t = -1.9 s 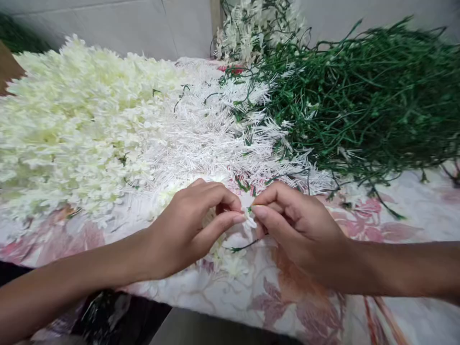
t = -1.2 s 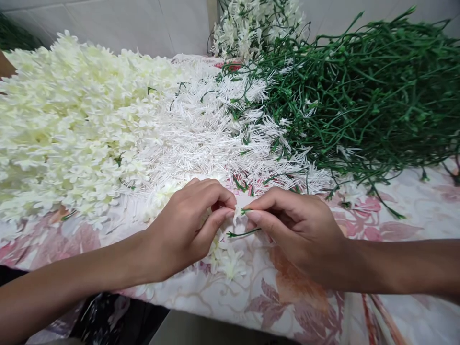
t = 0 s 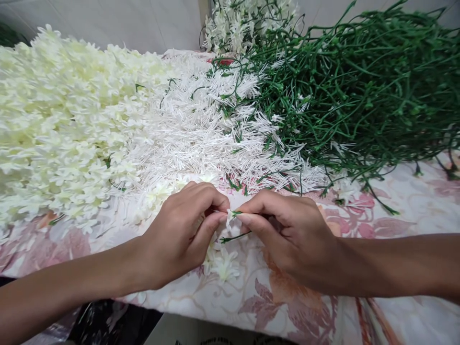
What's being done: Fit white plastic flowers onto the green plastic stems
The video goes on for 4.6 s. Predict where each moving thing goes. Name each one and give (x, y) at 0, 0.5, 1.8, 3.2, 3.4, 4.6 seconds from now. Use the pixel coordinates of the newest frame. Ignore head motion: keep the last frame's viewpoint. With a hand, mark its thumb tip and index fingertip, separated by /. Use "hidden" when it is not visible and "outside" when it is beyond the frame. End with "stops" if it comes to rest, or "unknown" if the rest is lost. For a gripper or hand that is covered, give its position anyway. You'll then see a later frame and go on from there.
green plastic stem: (246, 233) (246, 234) (240, 226) (241, 231) (241, 232) (288, 215)
white plastic flower: (231, 217) (230, 217) (226, 214) (226, 216) (226, 217) (287, 166)
left hand: (218, 207)/(223, 220) (218, 206)/(223, 217) (215, 203)/(220, 217) (216, 205)/(220, 218) (216, 205)/(220, 218) (221, 197)/(226, 192)
right hand: (241, 214)/(244, 230) (240, 215)/(243, 229) (239, 213)/(237, 227) (236, 215)/(238, 229) (237, 214)/(239, 229) (293, 171)/(292, 190)

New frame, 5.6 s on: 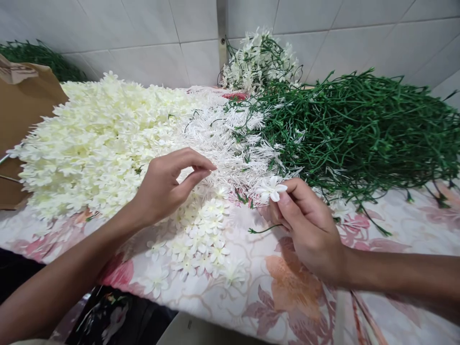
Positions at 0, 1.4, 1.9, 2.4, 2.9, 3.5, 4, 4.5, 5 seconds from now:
green plastic stem: (274, 226) (267, 227) (267, 226) (267, 226) (265, 227) (263, 227) (263, 229) (251, 228) (249, 231)
white plastic flower: (272, 189) (260, 198) (258, 199) (258, 200) (256, 201) (254, 203) (253, 202) (236, 197) (222, 193)
white plastic flower: hidden hidden hidden hidden hidden (226, 191) (221, 195) (213, 187) (202, 182)
left hand: (208, 171)/(213, 171) (224, 201)/(223, 206) (213, 184)/(216, 186) (221, 204)/(218, 208) (222, 203)/(220, 207) (224, 202)/(215, 212) (218, 194)/(215, 206) (214, 187)/(203, 201) (204, 186)/(202, 191)
right hand: (280, 192)/(278, 207) (270, 197)/(271, 213) (268, 197)/(270, 211) (267, 199)/(270, 213) (265, 200)/(268, 214) (263, 202)/(266, 215) (262, 202)/(266, 216) (243, 237)/(271, 228) (246, 205)/(256, 205)

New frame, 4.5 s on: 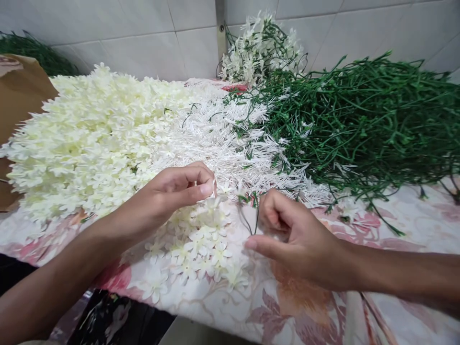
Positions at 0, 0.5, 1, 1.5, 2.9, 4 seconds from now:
green plastic stem: (254, 230) (252, 231) (272, 223) (245, 211) (232, 206) (231, 200)
white plastic flower: (238, 196) (224, 192) (251, 222) (215, 234) (215, 192) (216, 204)
white plastic flower: (213, 187) (201, 182) (208, 189) (208, 194) (203, 172) (213, 185)
left hand: (215, 186)/(203, 202) (204, 186)/(201, 191) (213, 192)/(200, 200) (218, 192)/(209, 202) (205, 171)/(197, 184) (212, 183)/(214, 188)
right hand: (246, 239)/(277, 229) (249, 205)/(260, 204) (269, 193)/(272, 204) (215, 205)/(219, 195) (225, 175)/(231, 191) (230, 182)/(227, 197)

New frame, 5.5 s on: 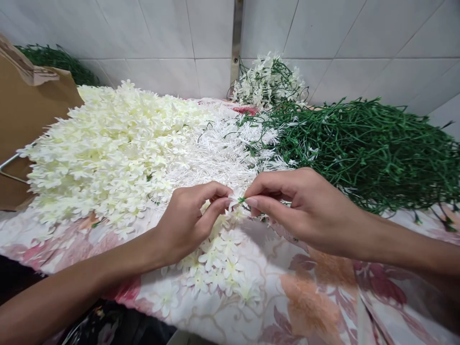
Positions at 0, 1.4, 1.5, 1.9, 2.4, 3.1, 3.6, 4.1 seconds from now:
green plastic stem: (248, 209) (242, 211) (243, 211) (241, 209) (244, 215) (242, 221) (244, 222) (246, 219)
left hand: (228, 198)/(233, 203) (225, 201)/(230, 208) (225, 201)/(230, 208) (226, 192)/(233, 196) (232, 194)/(230, 194) (229, 199)/(229, 202) (228, 199)/(229, 205) (236, 192)/(237, 191)
right hand: (251, 199)/(252, 213) (246, 202)/(243, 213) (247, 203)/(243, 213) (244, 194)/(244, 205) (245, 194)/(243, 204) (240, 201)/(240, 212) (243, 203)/(240, 212) (247, 193)/(245, 205)

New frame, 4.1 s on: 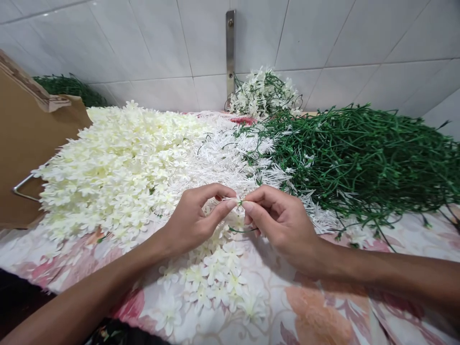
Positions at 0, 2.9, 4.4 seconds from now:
left hand: (235, 203)/(237, 202) (224, 213)/(238, 225) (224, 193)/(221, 194)
right hand: (246, 203)/(245, 215) (298, 92)/(298, 96) (287, 241)/(278, 250)

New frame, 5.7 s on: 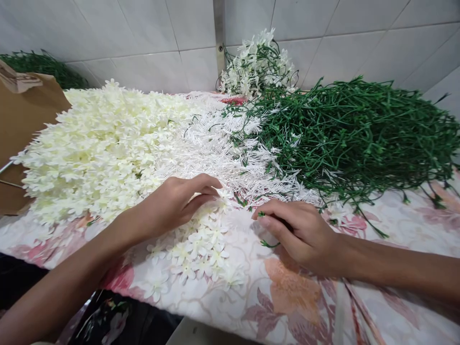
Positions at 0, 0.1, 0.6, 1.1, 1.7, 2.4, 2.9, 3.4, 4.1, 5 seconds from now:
green plastic stem: (278, 240) (278, 240) (278, 240) (278, 240) (278, 242) (279, 246) (277, 250) (277, 250) (277, 251) (255, 227)
left hand: (215, 199)/(221, 194) (213, 200)/(219, 198) (215, 202)/(218, 206) (215, 200)/(219, 206) (224, 196)/(224, 200) (215, 186)/(213, 197) (219, 206)/(219, 211) (222, 207)/(221, 211) (224, 210)/(220, 217) (214, 203)/(214, 212)
right hand: (264, 218)/(257, 226) (264, 217)/(257, 226) (262, 217)/(256, 225) (263, 218)/(257, 224) (260, 219)/(257, 227) (260, 221)/(261, 230) (260, 223)/(262, 233) (258, 223)/(263, 233) (258, 225)/(263, 236) (240, 222)/(232, 216)

